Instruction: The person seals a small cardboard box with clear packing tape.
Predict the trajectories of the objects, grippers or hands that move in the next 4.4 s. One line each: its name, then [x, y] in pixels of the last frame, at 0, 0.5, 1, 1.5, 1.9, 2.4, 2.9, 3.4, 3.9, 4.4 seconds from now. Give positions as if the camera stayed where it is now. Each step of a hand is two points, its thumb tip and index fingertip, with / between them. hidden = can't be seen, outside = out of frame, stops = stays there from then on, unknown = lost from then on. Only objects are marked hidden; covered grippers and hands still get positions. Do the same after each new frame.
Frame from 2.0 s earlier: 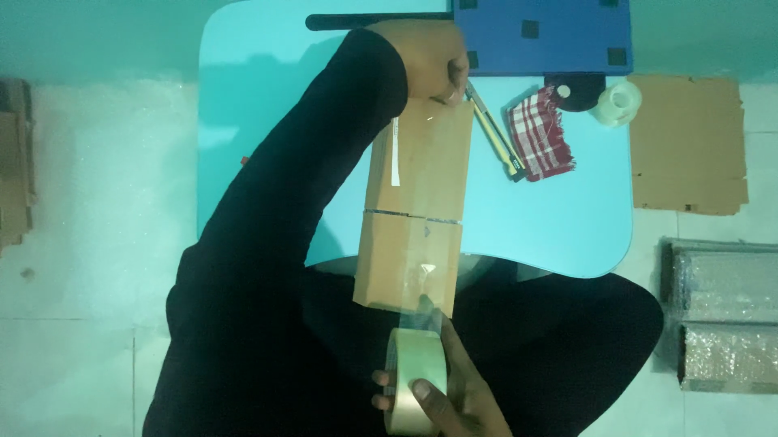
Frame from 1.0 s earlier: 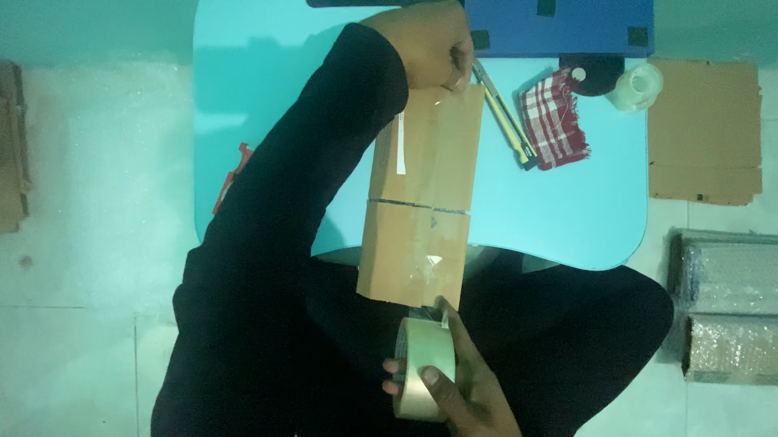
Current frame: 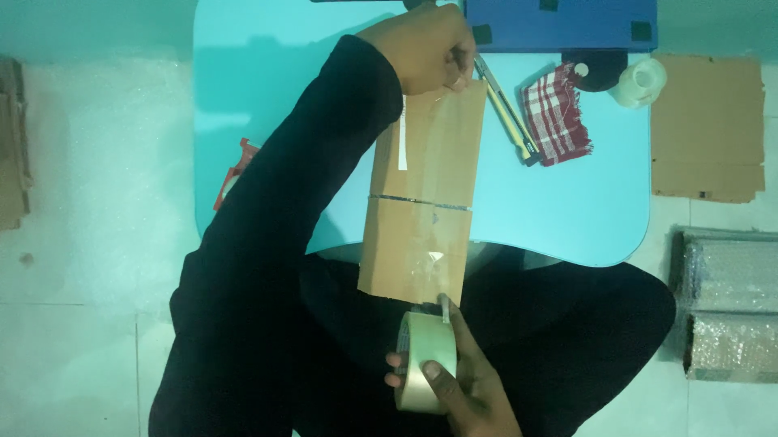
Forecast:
left hand: [467, 86]/[460, 89] [467, 86]/[457, 87] [472, 82]/[467, 78] [468, 71]/[468, 77] [463, 74]/[465, 73] [456, 60]/[466, 75] [465, 68]/[459, 85] [471, 73]/[469, 82] [468, 74]/[464, 85] [470, 79]/[469, 69]
right hand: [428, 356]/[449, 300] [426, 359]/[450, 304] [427, 358]/[449, 306] [421, 362]/[454, 308] [425, 371]/[449, 309] [420, 364]/[444, 305] [419, 355]/[441, 304] stops

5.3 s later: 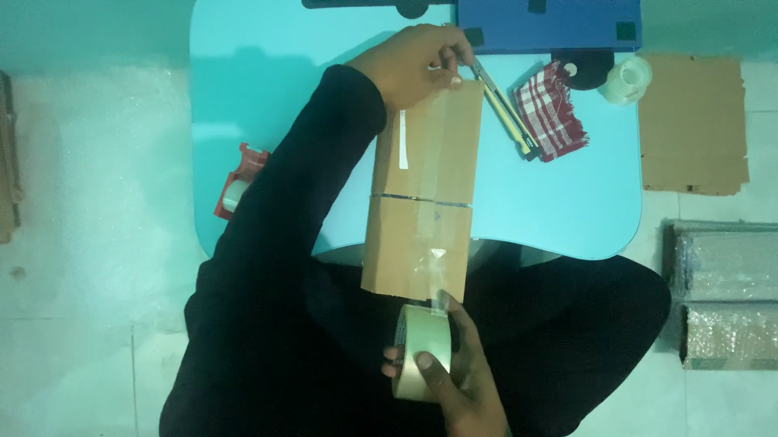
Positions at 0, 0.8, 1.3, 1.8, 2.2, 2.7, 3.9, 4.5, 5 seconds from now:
left hand: [462, 83]/[467, 68] [460, 81]/[459, 77] [453, 76]/[458, 84] [443, 76]/[450, 84] [446, 75]/[450, 75] [444, 74]/[451, 75] [450, 79]/[452, 75] [446, 77]/[449, 61] [385, 155]/[372, 119]
right hand: [418, 346]/[444, 296] [421, 349]/[447, 303] [421, 349]/[450, 304] [425, 356]/[447, 305] [432, 359]/[455, 306] [434, 360]/[454, 308] [425, 353]/[446, 306] [426, 350]/[444, 305] [436, 352]/[447, 306]

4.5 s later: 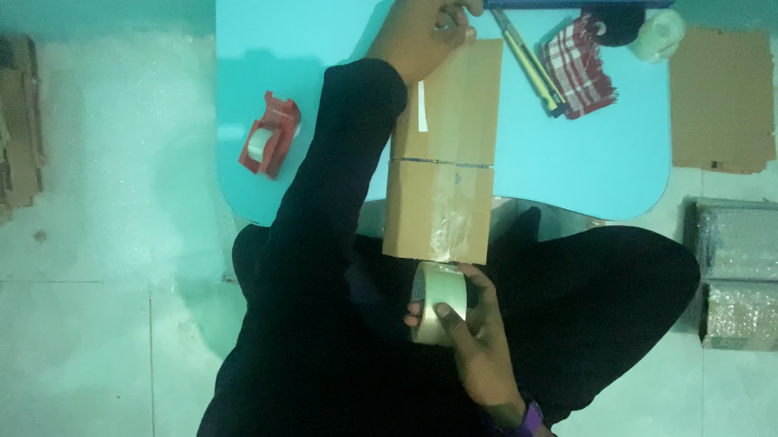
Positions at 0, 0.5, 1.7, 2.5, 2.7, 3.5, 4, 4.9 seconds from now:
small cardboard box: [444, 151] [448, 170] stops
large roll of clear packing tape: [438, 303] [447, 308] [451, 322] [448, 338] [445, 336] [439, 332] [438, 335] [438, 346]
yellow utility knife: [526, 62] [526, 62] [526, 62] [527, 95] [567, 142] [519, 303] [511, 299] [565, 312]
left hand: [469, 31]/[473, 13] [408, 100]/[397, 60] [455, 311]/[449, 260] [451, 321]/[447, 262] [447, 319]/[443, 258] [444, 317]/[441, 251] [442, 318]/[438, 252] [445, 327]/[442, 254]
right hand: [443, 304]/[461, 266] [453, 305]/[463, 266] [509, 315]/[516, 277] [534, 128]/[544, 139] [572, 183]/[593, 184] [550, 332]/[532, 299] [543, 326]/[517, 290] [588, 341]/[571, 310]

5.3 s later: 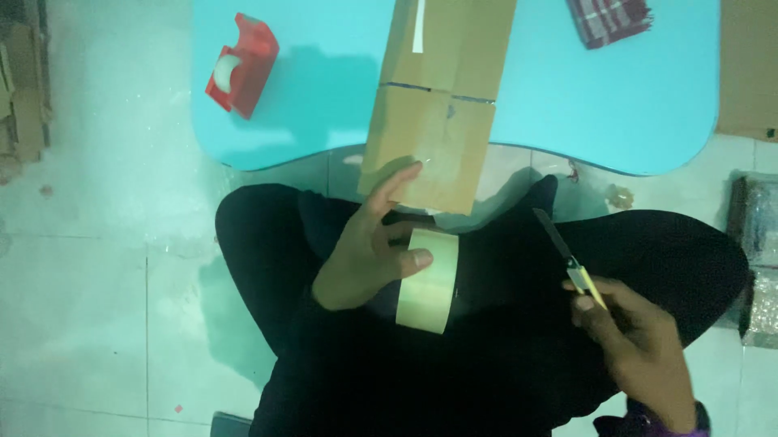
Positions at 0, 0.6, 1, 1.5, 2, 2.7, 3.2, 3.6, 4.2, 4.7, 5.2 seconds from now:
large roll of clear packing tape: [427, 282] [446, 322] [501, 299] [522, 315] [524, 345] [585, 335] [661, 129] [723, 122] [681, 97] stops
yellow utility knife: [583, 284] [517, 298] [588, 300] [632, 347] [661, 410] [734, 371] [659, 100] [637, 63] [673, 60] [689, 72] [689, 72]
left hand: [429, 247]/[419, 170] [460, 361]/[432, 272] [442, 342]/[422, 273] [431, 314]/[431, 279] [431, 321]/[429, 302] [437, 337]/[428, 270] [431, 287]/[433, 266] [424, 285]/[431, 266] [393, 262]/[392, 242] [422, 225]/[420, 192] [418, 207]/[405, 193]
right hand: [587, 298]/[567, 284] [480, 325]/[483, 324] [511, 307]/[541, 317] [566, 331]/[577, 347] [580, 378]/[588, 393] [580, 362]/[650, 369] [638, 155]/[685, 119] [635, 104]/[681, 85] [675, 93]/[696, 66] [478, 202]/[484, 174] [421, 217]/[412, 176]

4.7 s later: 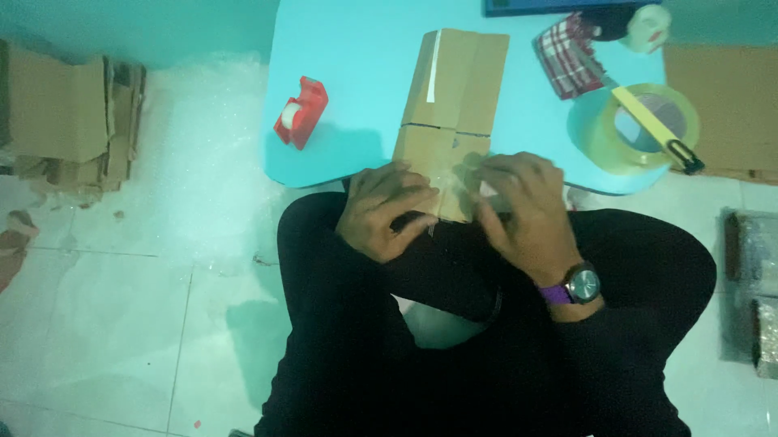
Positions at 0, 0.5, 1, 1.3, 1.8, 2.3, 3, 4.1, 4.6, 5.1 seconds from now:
left hand: [434, 221]/[433, 194] [432, 214]/[421, 196] [434, 202]/[425, 190] [433, 208]/[432, 197] [425, 207]/[429, 172] [442, 203]/[431, 165] [441, 208]/[426, 166] [438, 203]/[426, 170] [434, 199]/[427, 167] [434, 197]/[438, 170]
right hand: [477, 197]/[480, 175] [434, 215]/[427, 181] [447, 211]/[438, 192] [449, 207]/[443, 195] [459, 212]/[458, 182] [450, 210]/[447, 163] [452, 222]/[443, 180] [458, 175]/[449, 145] [456, 194]/[446, 166] [467, 179]/[455, 160]

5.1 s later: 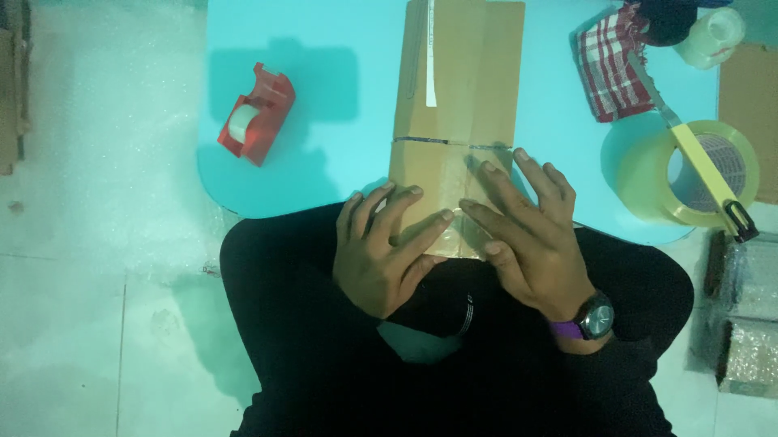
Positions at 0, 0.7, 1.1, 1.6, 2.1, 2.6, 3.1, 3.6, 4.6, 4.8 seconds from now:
small cardboard box: [456, 129] [457, 129] [456, 131] [454, 131] [458, 110] [464, 99] [465, 106] [464, 102] [461, 113] [462, 117]
left hand: [441, 252]/[445, 213] [441, 249]/[445, 229] [448, 260]/[451, 232] [456, 71]/outside [459, 75]/[468, 19] [465, 92]/[478, 9] [473, 94]/[480, 9] [464, 81]/[475, 2] [455, 67]/outside [454, 70]/[460, 5]
right hand: [488, 242]/[468, 204] [475, 282]/[462, 251] [501, 222]/[490, 210] [516, 80]/[500, 6] [506, 59]/[502, 21] [495, 65]/[497, 12] [490, 90]/[489, 41] [489, 93]/[471, 84] [490, 138]/[478, 93] [483, 177]/[473, 109]

